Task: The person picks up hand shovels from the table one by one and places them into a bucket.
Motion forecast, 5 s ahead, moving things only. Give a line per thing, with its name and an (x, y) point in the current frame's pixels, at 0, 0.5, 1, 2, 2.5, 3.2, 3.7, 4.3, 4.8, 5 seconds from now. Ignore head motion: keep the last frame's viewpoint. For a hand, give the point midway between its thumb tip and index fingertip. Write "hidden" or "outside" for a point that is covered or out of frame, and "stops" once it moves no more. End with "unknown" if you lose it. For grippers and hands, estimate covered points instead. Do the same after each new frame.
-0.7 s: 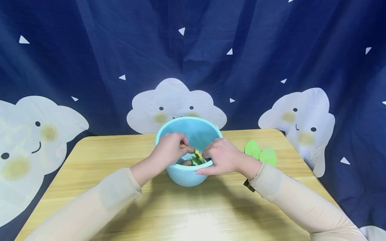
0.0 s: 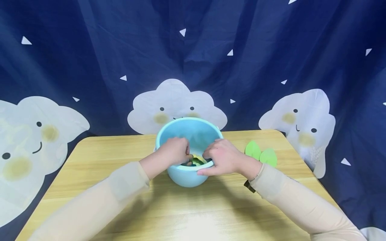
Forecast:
left hand: (188, 158) (189, 159) (189, 158) (187, 156) (195, 151) (184, 171) stops

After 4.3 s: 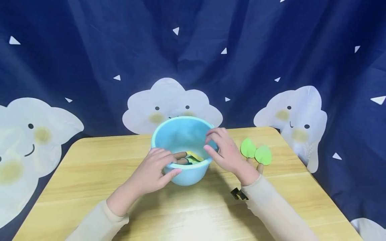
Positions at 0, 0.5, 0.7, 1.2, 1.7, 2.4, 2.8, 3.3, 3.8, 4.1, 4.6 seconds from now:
green hand shovel with wooden handle: (249, 157) (249, 157) (249, 157) (249, 157) (249, 157) (246, 151) (245, 152) (242, 151) (235, 152) (231, 153) (228, 155)
right hand: (205, 146) (224, 140) (228, 143) (240, 157) (242, 164) (243, 171) (243, 173) (244, 169) (229, 166) (227, 165) (226, 163)

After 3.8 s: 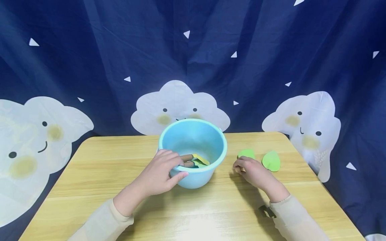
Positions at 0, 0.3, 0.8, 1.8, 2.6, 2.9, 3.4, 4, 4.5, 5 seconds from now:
green hand shovel with wooden handle: (244, 157) (240, 157) (239, 161) (239, 162) (233, 157) (237, 158) (237, 153) (240, 153) (244, 142) (246, 132)
right hand: (236, 171) (234, 169) (232, 168) (233, 163) (231, 156) (231, 155) (234, 152) (244, 143) (253, 136) (257, 130)

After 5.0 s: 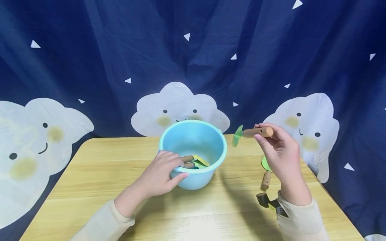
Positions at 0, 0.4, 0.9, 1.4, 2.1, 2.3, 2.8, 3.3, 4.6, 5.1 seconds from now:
green hand shovel with wooden handle: (246, 133) (243, 130) (229, 130) (214, 135) (207, 140) (207, 141) (205, 145) (205, 147) (206, 152) (205, 154)
right hand: (257, 131) (257, 129) (242, 128) (224, 134) (214, 138) (212, 139) (207, 143) (204, 147) (204, 153) (204, 155)

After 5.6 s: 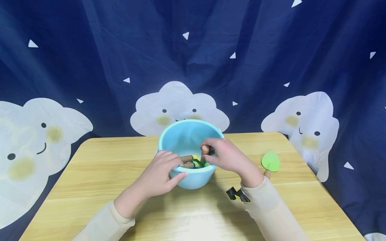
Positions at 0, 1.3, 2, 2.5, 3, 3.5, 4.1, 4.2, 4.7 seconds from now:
green hand shovel with wooden handle: (204, 155) (203, 160) (201, 161) stops
right hand: (203, 155) (200, 165) (197, 166) (197, 166) (196, 165) (197, 162) (206, 153) (209, 153) (220, 150)

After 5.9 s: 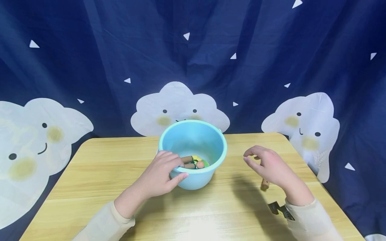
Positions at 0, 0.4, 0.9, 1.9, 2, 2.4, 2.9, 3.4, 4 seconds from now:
green hand shovel with wooden handle: (265, 183) (265, 183) (265, 183) (265, 183) (265, 183) (265, 183) (265, 183) (268, 169) (268, 170)
right hand: (244, 159) (249, 163) (255, 167) (258, 183) (258, 184) (259, 187) (265, 186) (265, 185) (265, 183)

